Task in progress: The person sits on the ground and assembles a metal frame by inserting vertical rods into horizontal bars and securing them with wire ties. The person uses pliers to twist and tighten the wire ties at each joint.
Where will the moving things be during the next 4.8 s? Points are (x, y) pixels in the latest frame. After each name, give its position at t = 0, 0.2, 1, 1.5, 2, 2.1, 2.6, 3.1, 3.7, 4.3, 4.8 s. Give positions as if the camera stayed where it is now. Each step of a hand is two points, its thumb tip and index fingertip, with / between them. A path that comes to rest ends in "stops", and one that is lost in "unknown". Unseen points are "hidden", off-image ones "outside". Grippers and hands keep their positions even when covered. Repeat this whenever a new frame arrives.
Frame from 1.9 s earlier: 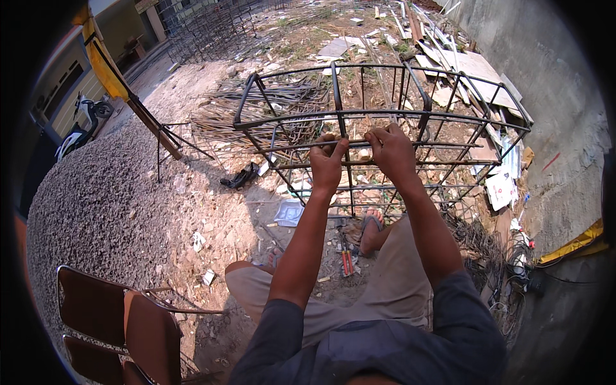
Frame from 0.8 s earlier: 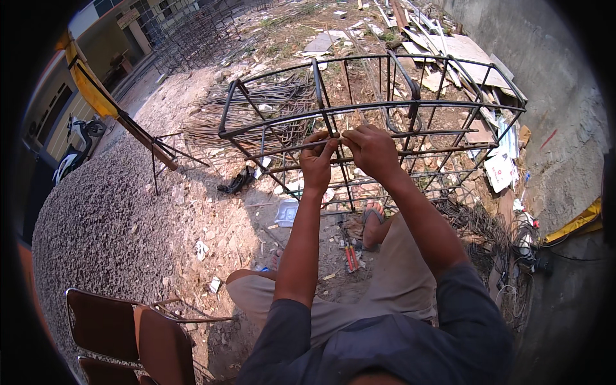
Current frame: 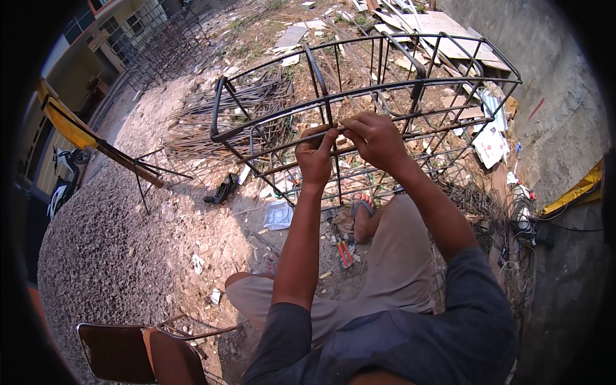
thin tie wire: hidden hidden hidden hidden hidden (428, 256) (430, 265) (420, 234) (382, 149) (342, 146) hidden
bent rebar stirrup: hidden hidden hidden hidden hidden hidden hidden hidden (346, 132) (343, 113) (332, 104)
left hand: (333, 132)/(329, 126) (332, 134)/(326, 128) (334, 136)/(324, 132) (319, 135)/(318, 133) (302, 122)/(302, 120) (295, 121)/(296, 118) (287, 103)/(287, 104) (299, 108)/(296, 111) (314, 129)/(310, 128) (324, 139)/(316, 136) (322, 142)/(314, 139)
right hand: (349, 135)/(347, 123) (351, 135)/(344, 119) (348, 135)/(339, 120) (350, 150)/(352, 133) (430, 258)/(432, 262) (433, 263)/(432, 267) (436, 278)/(439, 278) (449, 295)/(449, 295) (385, 156)/(383, 152) (347, 150)/(341, 148) (343, 113)/(351, 113)

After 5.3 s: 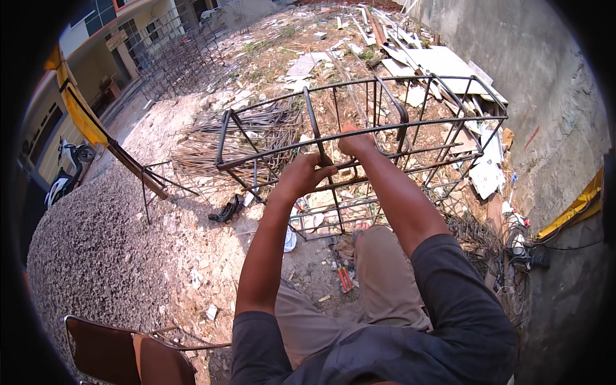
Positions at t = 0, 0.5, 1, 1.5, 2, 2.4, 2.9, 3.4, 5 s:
thin tie wire: hidden hidden hidden hidden hidden hidden (351, 166) (336, 168) (331, 170)
bent rebar stirrup: (345, 140) (344, 146) (344, 147) (343, 149) (345, 158) (345, 160) (347, 149) stops
left hand: (335, 170)/(327, 166) (332, 172)/(320, 167) (327, 173)/(315, 171) stops
right hand: (345, 141)/(347, 138) (344, 129)/(347, 119) (342, 133)/(343, 130) (340, 134)/(342, 132) (338, 134)/(340, 129) (336, 132)/(342, 129) (358, 176)/(355, 169) (340, 170)/(335, 161) (333, 171)/(334, 167)

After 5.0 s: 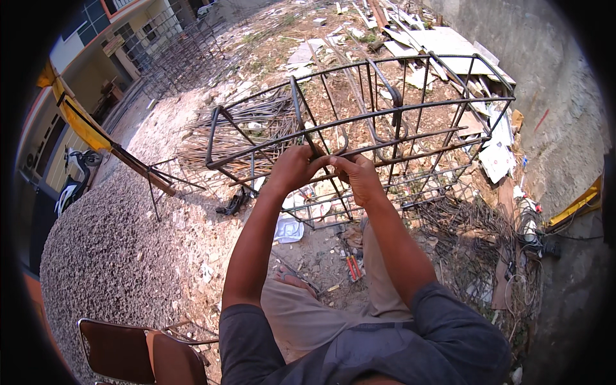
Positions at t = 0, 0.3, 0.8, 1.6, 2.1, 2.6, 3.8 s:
left hand: (329, 159)/(315, 160) (329, 160)/(320, 158) (329, 160)/(328, 155) (332, 156)/(326, 147) (330, 162)/(331, 148) (330, 161)/(327, 147) (329, 162)/(328, 153)

